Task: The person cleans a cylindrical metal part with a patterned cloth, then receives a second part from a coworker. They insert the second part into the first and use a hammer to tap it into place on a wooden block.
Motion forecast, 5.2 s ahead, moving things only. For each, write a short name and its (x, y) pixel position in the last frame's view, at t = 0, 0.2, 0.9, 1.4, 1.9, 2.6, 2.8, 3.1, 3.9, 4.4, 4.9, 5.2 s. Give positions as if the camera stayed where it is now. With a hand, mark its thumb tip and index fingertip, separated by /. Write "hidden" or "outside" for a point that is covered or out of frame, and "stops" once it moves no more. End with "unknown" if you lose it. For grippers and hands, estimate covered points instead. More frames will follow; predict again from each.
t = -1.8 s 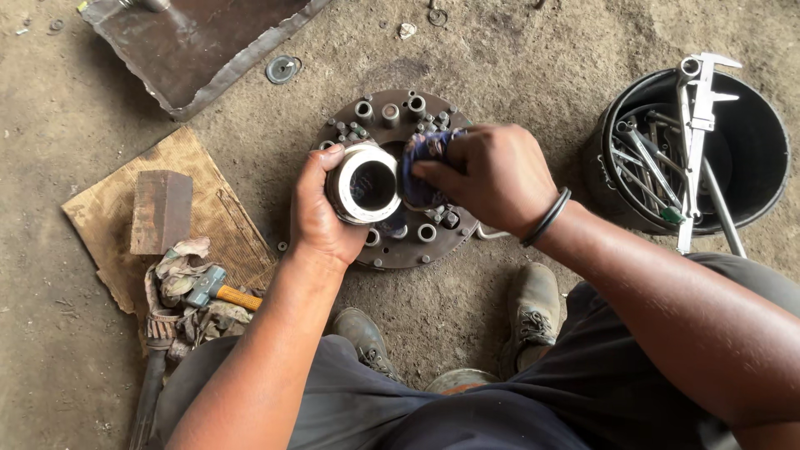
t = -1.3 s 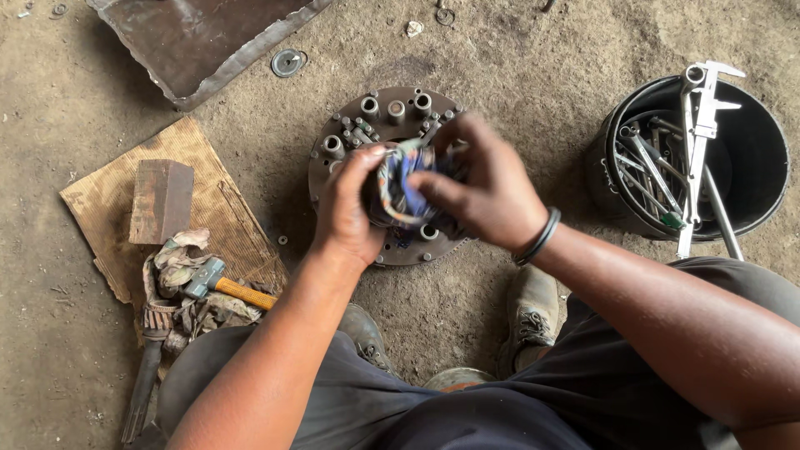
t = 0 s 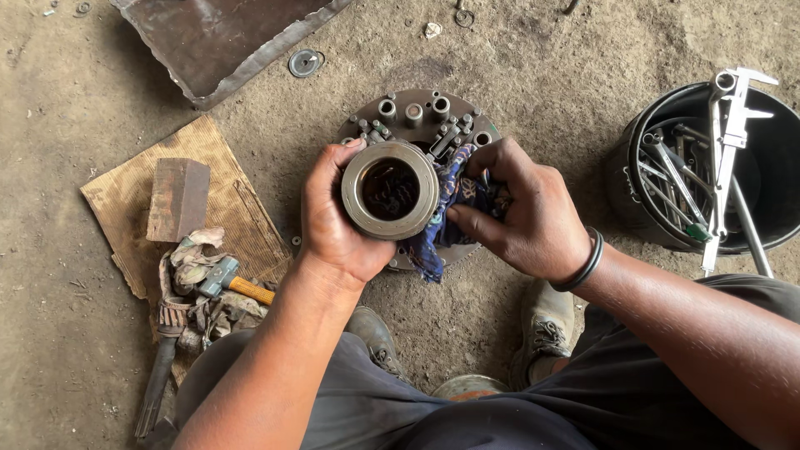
cylindrical metal sleeve: (390, 190) (392, 191) (405, 201) (413, 201) (396, 192) (388, 181) (392, 179) (389, 176) (393, 186) (403, 191) stops
blue patterned cloth: (448, 210) (449, 214) (462, 211) (464, 213) (443, 227) (431, 226) (436, 223) (433, 221) (434, 259) (438, 244) (442, 226) (445, 211)
left hand: (346, 142)/(386, 145) (346, 145)/(384, 146) (360, 151)/(402, 152) (369, 154)/(394, 151) (353, 144)/(384, 148) (342, 143)/(373, 140) (345, 142)/(373, 138) (344, 137)/(374, 133) (354, 143)/(379, 144) (372, 151)/(388, 153) (375, 156)/(387, 148) (390, 165)/(393, 145)
right hand: (454, 216)/(477, 172) (457, 218)/(477, 174) (455, 224)/(473, 176) (455, 224)/(468, 175) (452, 224)/(434, 158) (444, 238)/(428, 168) (449, 230)/(431, 167) (444, 238)/(426, 178) (428, 290)/(393, 203) (432, 268)/(396, 187) (436, 255)/(415, 158) (453, 225)/(443, 151)

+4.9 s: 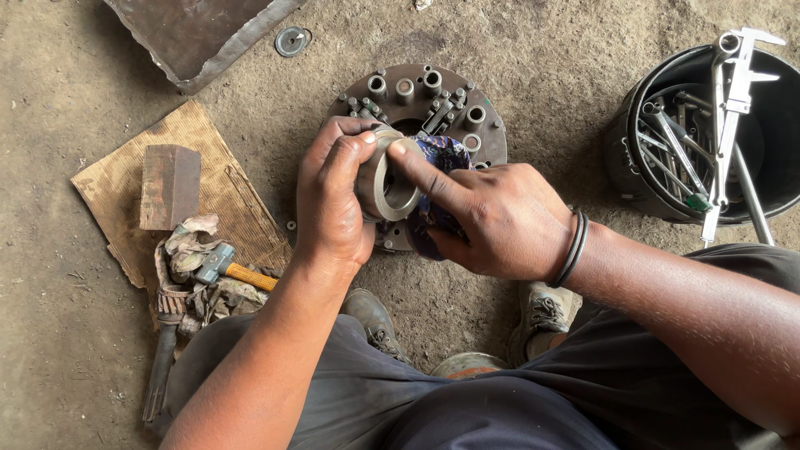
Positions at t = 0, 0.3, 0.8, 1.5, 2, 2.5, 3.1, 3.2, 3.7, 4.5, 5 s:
cylindrical metal sleeve: (388, 176) (388, 176) (391, 183) (410, 193) (438, 219) (406, 190) (415, 192) (418, 192) (392, 188) (413, 189) (448, 151)
blue patterned cloth: (435, 210) (438, 194) (465, 157) (445, 195) (462, 251) (449, 194) (455, 220) (452, 221) (416, 191) (448, 239) (462, 210)
left hand: (360, 139)/(374, 130) (375, 148)/(378, 127) (345, 129)/(389, 134) (375, 159)/(408, 155) (405, 214)/(438, 183) (354, 156)/(398, 154) (365, 152)/(406, 149) (372, 155)/(408, 150) (368, 163)/(385, 163) (333, 135)/(394, 130) (390, 154)/(426, 160)
right hand: (431, 241)/(402, 139) (447, 209)/(433, 130) (482, 131)/(465, 118) (445, 176)/(437, 150) (461, 158)/(419, 178) (411, 235)/(416, 158) (452, 161)/(429, 157) (446, 172)/(428, 154) (406, 210)/(417, 164) (462, 157)/(414, 161) (498, 141)/(469, 111)

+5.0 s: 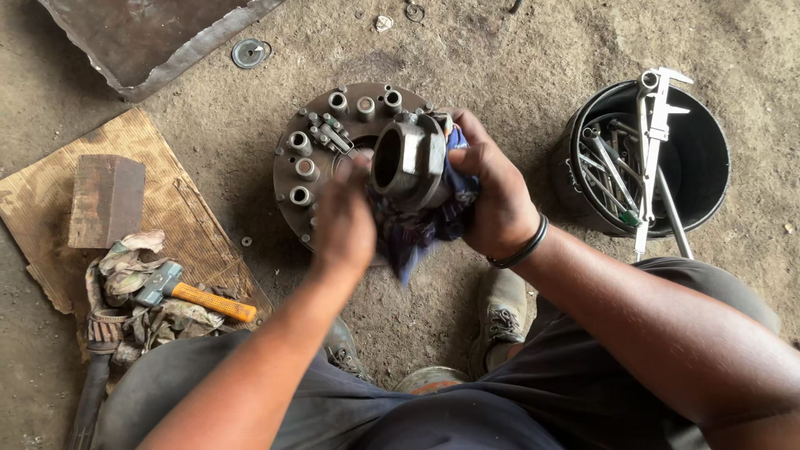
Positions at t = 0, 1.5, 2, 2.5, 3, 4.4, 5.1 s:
cylindrical metal sleeve: (409, 162) (348, 181) (365, 200) (393, 209) (334, 171) (373, 197) (339, 180)
blue patterned cloth: (422, 219) (441, 160) (398, 173) (409, 246) (402, 223) (402, 187) (421, 175)
left hand: (352, 163)/(387, 170) (305, 131)/(352, 135) (329, 133)/(388, 142) (379, 175)/(379, 168) (317, 146)/(329, 125) (373, 174)/(367, 157) (293, 131)/(332, 131)
right hand: (455, 154)/(428, 125) (474, 82)/(448, 99) (403, 206)/(402, 127) (392, 204)/(392, 171) (411, 159)/(383, 187) (392, 185)/(392, 177) (435, 114)/(410, 132)

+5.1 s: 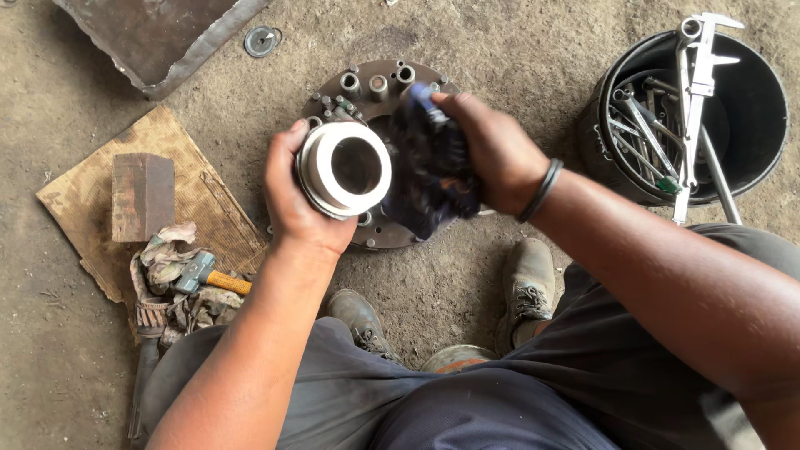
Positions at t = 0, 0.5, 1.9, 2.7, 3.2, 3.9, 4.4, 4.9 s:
cylindrical metal sleeve: (345, 170) (370, 180) (342, 164) (330, 154) (442, 162) (531, 58) (444, 182) (433, 180)
blue patterned cloth: (430, 160) (420, 196) (418, 186) (413, 198) (407, 233) (379, 111) (408, 164) (391, 162)
left hand: (295, 122)/(336, 119) (327, 135)/(365, 131) (298, 121)/(357, 119) (274, 114)/(334, 106) (374, 139)/(382, 96) (282, 113)/(285, 106) (404, 162)/(414, 126) (386, 161)/(407, 141)
right hand: (442, 94)/(417, 115) (395, 152)/(389, 146) (424, 148)/(415, 121) (418, 141)/(380, 161) (473, 98)/(417, 130) (605, 2)/(514, 25) (452, 135)/(425, 122) (429, 156)/(424, 120)

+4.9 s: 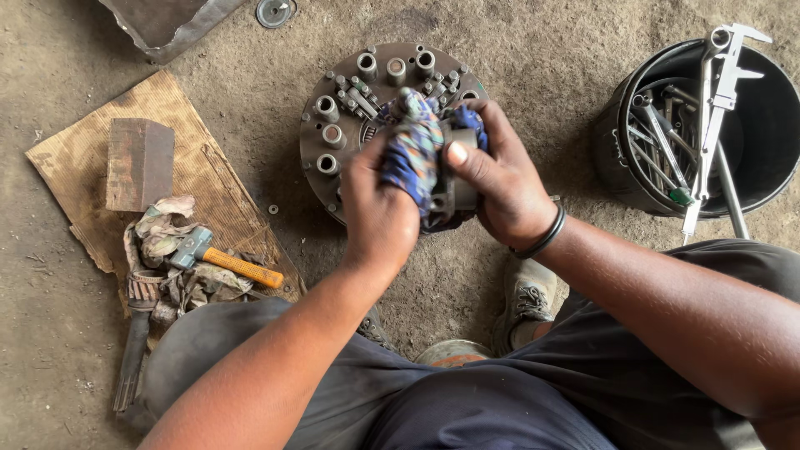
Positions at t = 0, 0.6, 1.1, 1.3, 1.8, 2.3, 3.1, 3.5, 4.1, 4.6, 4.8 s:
cylindrical metal sleeve: (455, 175) (465, 164) (409, 161) (409, 167) (405, 175) (377, 141) (387, 156) (396, 156) (428, 177) stops
blue patterned cloth: (414, 153) (425, 149) (385, 121) (383, 126) (382, 130) (455, 130) (421, 162) (434, 170) (388, 149) (393, 135) (404, 131)
left hand: (409, 152)/(432, 133) (417, 138)/(445, 128) (364, 102)/(419, 109) (361, 108)/(422, 117) (357, 108)/(412, 109) (337, 91)/(380, 88) (348, 109)/(382, 107) (367, 110)/(403, 110) (391, 142)/(406, 133) (388, 132)/(406, 104) (386, 129)/(415, 111)
right hand: (454, 149)/(450, 113) (489, 118)/(454, 104) (470, 125)/(453, 96) (466, 142)/(448, 107) (459, 160)/(444, 137) (485, 94)/(482, 76) (445, 161)/(457, 152) (455, 152)/(469, 120) (423, 168)/(419, 190) (443, 164)/(458, 130) (457, 158)/(472, 117)

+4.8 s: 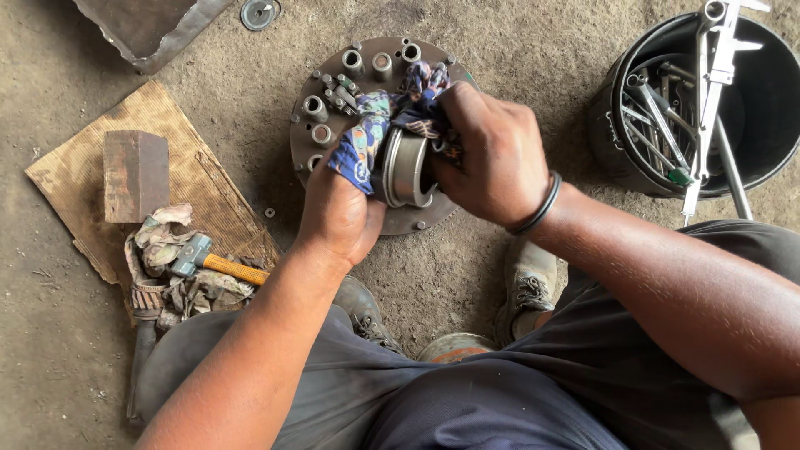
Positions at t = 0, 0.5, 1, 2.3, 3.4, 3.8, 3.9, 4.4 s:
cylindrical metal sleeve: (408, 167) (420, 169) (429, 191) (448, 171) (448, 182) stops
blue patterned cloth: (381, 125) (384, 132) (386, 144) (300, 113) (394, 213) (387, 191) (389, 197) hidden
left hand: (363, 124)/(392, 105) (380, 163)/(374, 101) (399, 185)/(373, 114) (267, 96)/(273, 94) (365, 192)/(380, 188) (370, 173)/(370, 160) (371, 171)/(366, 158) (405, 216)/(398, 208)
right hand: (438, 150)/(449, 107) (428, 159)/(432, 117) (420, 178)/(394, 175) (472, 99)/(392, 164) (469, 109)/(394, 168) (465, 112)/(396, 171) (462, 114)/(394, 176) (451, 120)/(408, 164)

